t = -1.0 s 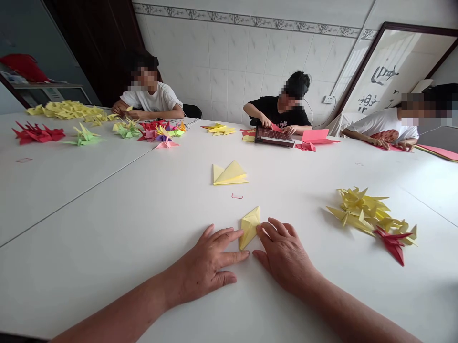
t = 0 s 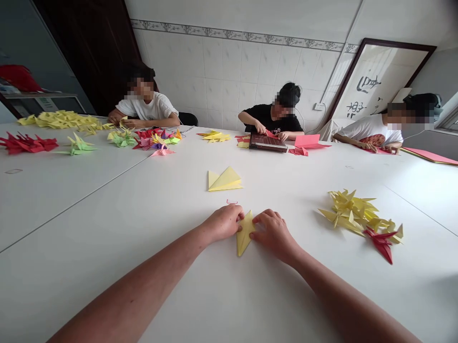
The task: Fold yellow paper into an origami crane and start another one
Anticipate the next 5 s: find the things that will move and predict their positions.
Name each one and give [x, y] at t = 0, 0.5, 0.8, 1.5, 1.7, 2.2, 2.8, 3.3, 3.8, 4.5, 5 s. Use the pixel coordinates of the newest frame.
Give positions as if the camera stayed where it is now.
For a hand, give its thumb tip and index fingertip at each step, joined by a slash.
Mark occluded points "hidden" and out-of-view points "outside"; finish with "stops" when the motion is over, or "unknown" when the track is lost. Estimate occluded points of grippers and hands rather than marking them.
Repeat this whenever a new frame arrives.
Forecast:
partly folded yellow origami paper: [245, 232] [243, 234] [243, 233] [244, 233] [245, 231] [244, 229] [244, 231] [244, 222] [241, 211] stops
left hand: [237, 227]/[241, 225] [235, 229]/[238, 228] [235, 227]/[233, 229] [230, 229]/[231, 239] [223, 238]/[231, 246] [222, 259]/[241, 243] [223, 251]/[239, 245] [238, 215]/[237, 221] [242, 211]/[237, 206] [237, 208]/[237, 199] [238, 207]/[239, 200]
right hand: [254, 234]/[252, 227] [254, 233]/[250, 225] [254, 228]/[251, 230] [258, 228]/[257, 239] [259, 234]/[256, 245] [259, 240]/[248, 240] [267, 241]/[256, 235] [248, 226]/[249, 219] [247, 213]/[243, 210] [250, 211]/[247, 207] [244, 208]/[245, 208]

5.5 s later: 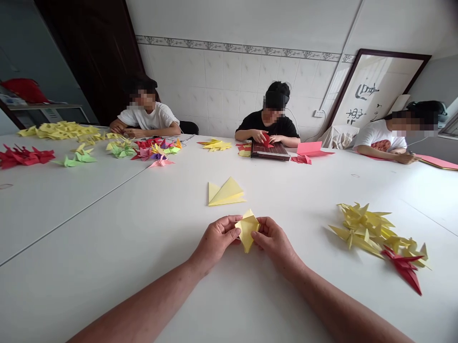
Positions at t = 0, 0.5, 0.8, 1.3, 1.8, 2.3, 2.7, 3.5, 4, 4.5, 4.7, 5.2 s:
left hand: [241, 228]/[243, 217] [243, 235]/[246, 226] [247, 243]/[250, 233] [248, 241]/[249, 242] [245, 238]/[245, 244] [237, 235]/[240, 244] [237, 236]/[238, 245] [238, 234]/[239, 239] [243, 231]/[249, 220] [248, 225]/[251, 232] [245, 220]/[250, 220] [234, 231]/[243, 224]
right hand: [253, 233]/[251, 226] [260, 235]/[251, 224] [261, 233]/[252, 224] [262, 235]/[251, 227] [261, 235]/[249, 229] [255, 230]/[247, 228] [257, 254]/[253, 255] [244, 291]/[239, 263] [242, 294]/[243, 268] [242, 293]/[242, 269] [242, 294]/[244, 272] [242, 293]/[245, 273]

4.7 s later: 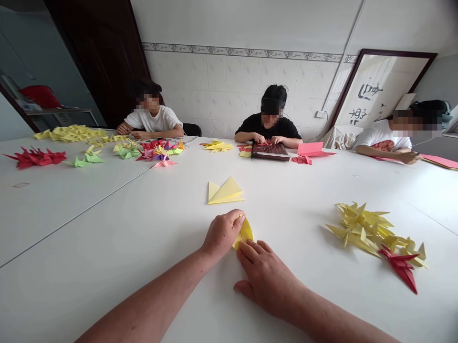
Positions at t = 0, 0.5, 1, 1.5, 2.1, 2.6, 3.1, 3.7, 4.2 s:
left hand: [241, 217]/[246, 218] [230, 227]/[240, 221] [235, 231]/[237, 233] [238, 233]/[244, 233] [239, 233]/[242, 233] [233, 237]/[236, 234] [235, 236]/[232, 234] [244, 229]/[239, 232] [245, 227]/[242, 229]
right hand: [236, 286]/[239, 266] [237, 285]/[240, 267] [237, 285]/[236, 263] [260, 236]/[255, 231] [251, 234]/[247, 233] [257, 254]/[246, 240] [248, 268]/[235, 252] [249, 271]/[232, 251] [250, 270]/[235, 255]

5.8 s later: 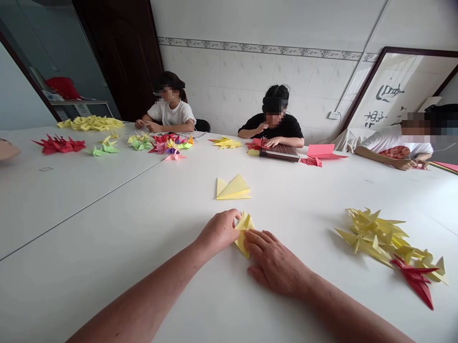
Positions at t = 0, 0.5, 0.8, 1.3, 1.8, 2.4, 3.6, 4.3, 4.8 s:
partly folded yellow origami paper: [245, 232] [242, 229] [242, 227] [243, 227] [244, 226] [243, 226] stops
left hand: [232, 233]/[238, 224] [232, 229]/[237, 217] [232, 227]/[237, 214] [236, 220]/[234, 220] [241, 213]/[241, 214] [229, 226]/[232, 216] [238, 268]/[243, 233] [242, 264]/[243, 234] [243, 269]/[243, 238]
right hand: [252, 267]/[241, 248] [236, 270]/[239, 251] [237, 269]/[237, 247] [237, 271]/[237, 246] [237, 270]/[239, 247] [238, 270]/[238, 242] [248, 262]/[240, 241] [242, 270]/[237, 249] [241, 272]/[233, 242]

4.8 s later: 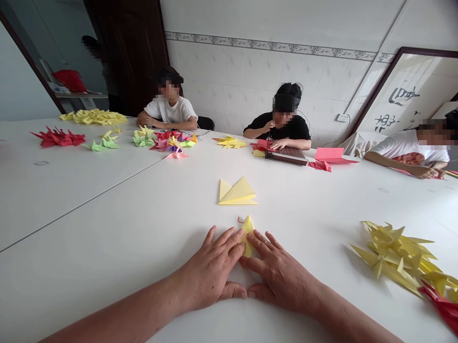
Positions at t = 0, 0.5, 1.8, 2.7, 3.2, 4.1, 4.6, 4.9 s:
left hand: [249, 295]/[248, 253] [253, 299]/[249, 250] [247, 215]/[251, 210] [250, 216]/[252, 210] [247, 217]/[253, 211] [252, 214]/[251, 208] [255, 217]/[255, 205] [249, 228]/[255, 213]

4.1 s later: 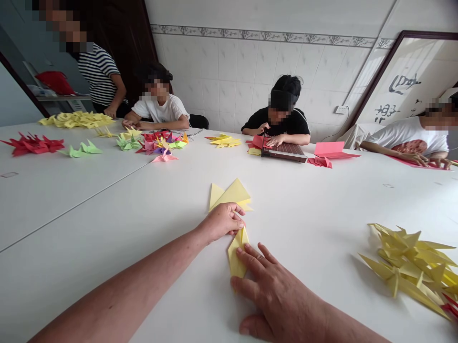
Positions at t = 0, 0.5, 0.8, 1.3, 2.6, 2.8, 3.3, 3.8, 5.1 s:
partly folded yellow origami paper: [238, 253] [238, 253] [239, 254] [238, 251] [239, 257] [238, 260] [237, 261] [235, 268] [253, 258]
left hand: [246, 226]/[245, 217] [249, 230]/[249, 214] [242, 245]/[248, 224] [234, 287]/[249, 240] [224, 294]/[238, 249] [234, 296]/[244, 241] [231, 255]/[245, 237] [234, 258]/[245, 240] [246, 260]/[237, 275]
right hand: [241, 338]/[235, 292] [241, 338]/[234, 291] [241, 337]/[234, 289] [244, 332]/[227, 281] [239, 341]/[233, 291] outside/[229, 290] outside/[228, 301] outside/[226, 318] [265, 265]/[260, 278]

